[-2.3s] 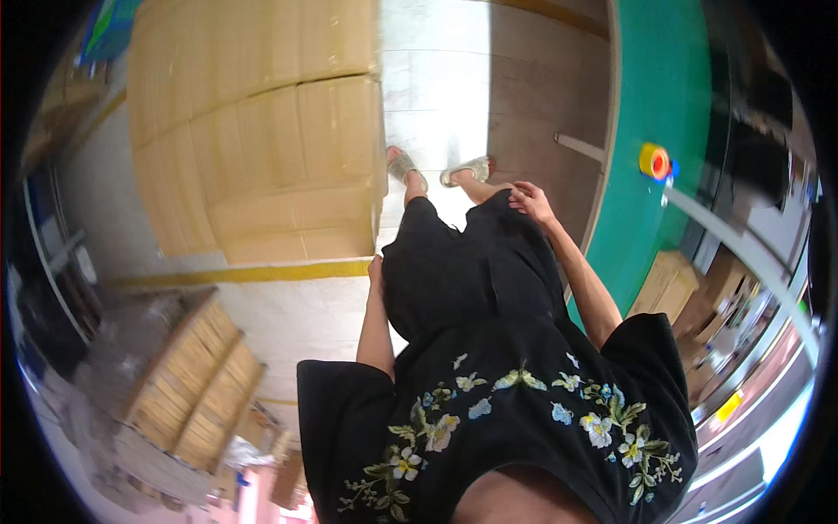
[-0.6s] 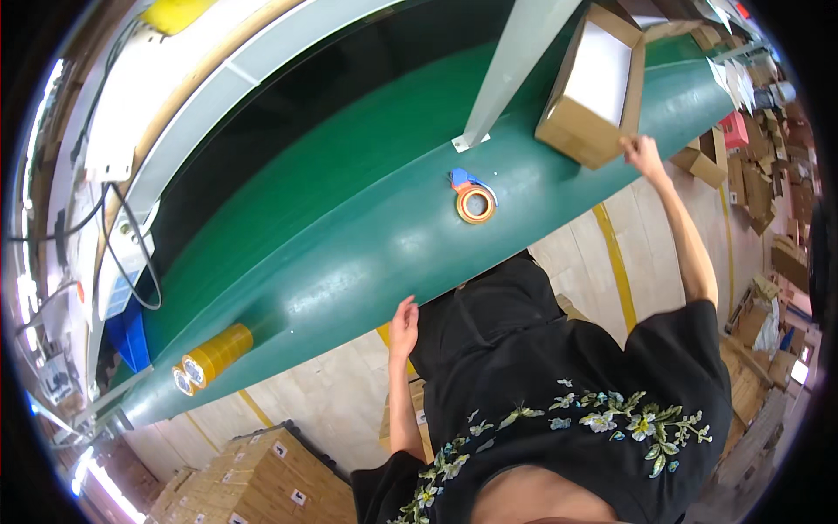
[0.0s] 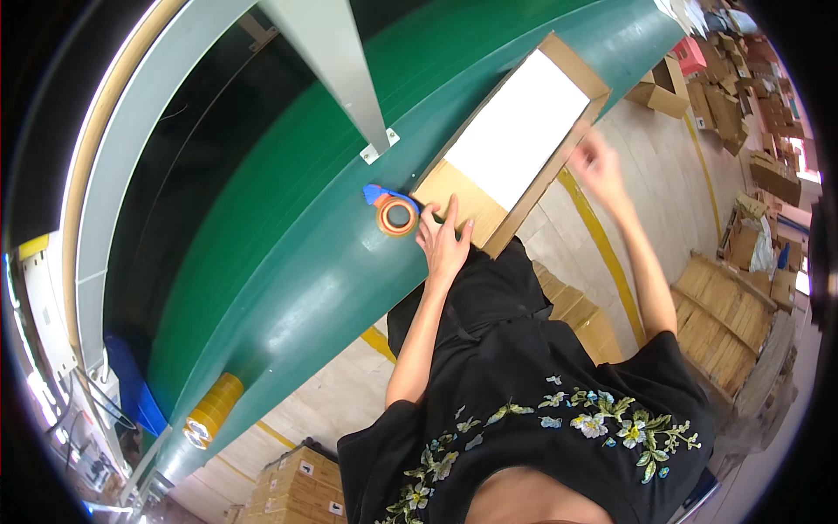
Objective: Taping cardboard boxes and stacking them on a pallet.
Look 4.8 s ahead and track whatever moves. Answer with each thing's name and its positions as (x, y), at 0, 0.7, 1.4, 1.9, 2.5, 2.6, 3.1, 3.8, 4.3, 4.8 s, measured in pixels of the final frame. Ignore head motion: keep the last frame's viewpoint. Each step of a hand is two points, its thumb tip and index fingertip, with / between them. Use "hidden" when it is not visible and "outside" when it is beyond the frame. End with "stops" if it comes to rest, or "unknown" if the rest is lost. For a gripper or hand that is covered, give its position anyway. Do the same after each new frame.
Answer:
long cardboard box: (511, 141) (492, 160) (331, 358) (332, 340) (337, 329) (341, 326) (318, 341) (312, 345) (316, 346) (331, 328)
blue and orange tape dispenser: (394, 211) (394, 211) (394, 211) (394, 211) (364, 223) (367, 222) (393, 229) (381, 317) (325, 318) (332, 329)
left hand: (471, 225)/(451, 196) (458, 226)/(427, 221) (277, 410)/(269, 394) (283, 388)/(273, 377) (266, 398)/(274, 384) (269, 386)/(273, 383) (254, 376)/(238, 369) (318, 316)/(298, 313) (272, 339)/(266, 340) (311, 312)/(294, 306)
right hand: (570, 151)/(574, 131) (557, 104)/(549, 91) (403, 321)/(409, 275) (390, 309)/(394, 283) (382, 198)/(388, 224) (380, 199)/(388, 221) (407, 217)/(408, 234) (410, 304)/(384, 276) (357, 302)/(319, 268) (363, 321)/(330, 296)

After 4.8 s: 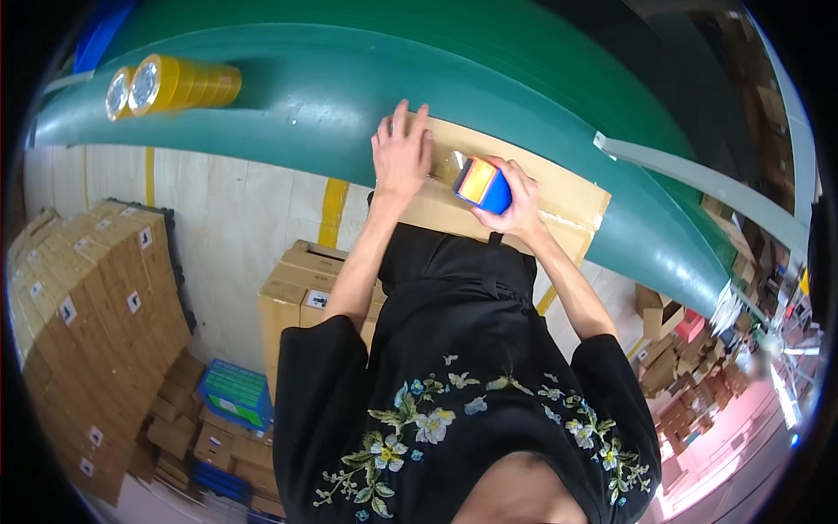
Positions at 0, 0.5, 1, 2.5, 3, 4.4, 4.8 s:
long cardboard box: (495, 186) (490, 181) (490, 181) (518, 197) (537, 200) (535, 204) (520, 201)
blue and orange tape dispenser: (483, 185) (460, 190) (487, 192) (609, 234) (626, 236) (611, 259) (574, 305)
left hand: (430, 135)/(420, 111) (440, 160)/(440, 162) (373, 145)/(370, 147) (404, 153)/(369, 131) (558, 218)/(569, 192) (575, 173)/(568, 166) (580, 175)/(569, 168)
right hand: (477, 204)/(493, 158) (470, 203)/(479, 165) (495, 203)/(502, 171) (584, 240)/(588, 223) (593, 229)/(595, 227) (574, 243)/(570, 245) (539, 292)/(536, 293)

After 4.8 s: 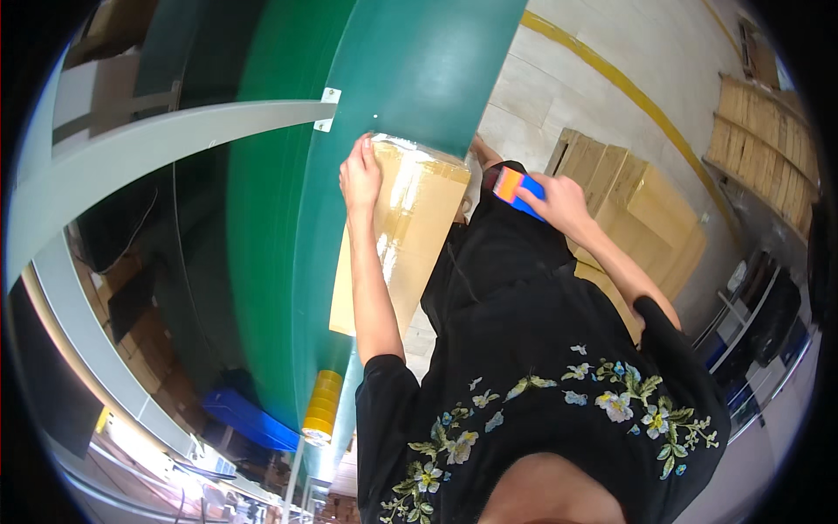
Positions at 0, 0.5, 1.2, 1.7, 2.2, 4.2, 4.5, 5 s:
long cardboard box: (401, 229) (388, 236) (402, 195) (417, 98) (417, 98) (417, 98) (413, 102) (405, 197)
blue and orange tape dispenser: (520, 191) (493, 143) (510, 173) (445, 259) (438, 224) outside outside (451, 42)
left hand: (368, 141)/(370, 139) (423, 142)/(404, 144) (356, 302)/(371, 282) (413, 247)/(418, 233) (339, 187)/(331, 180) (383, 246)/(393, 236) (360, 223)/(368, 201) (336, 308)/(346, 294)
right hand: (520, 189)/(528, 178) (462, 164)/(459, 153) (503, 170)/(503, 160) (450, 270)/(441, 234) (439, 229)/(451, 206) outside outside (458, 18)/(440, 32)

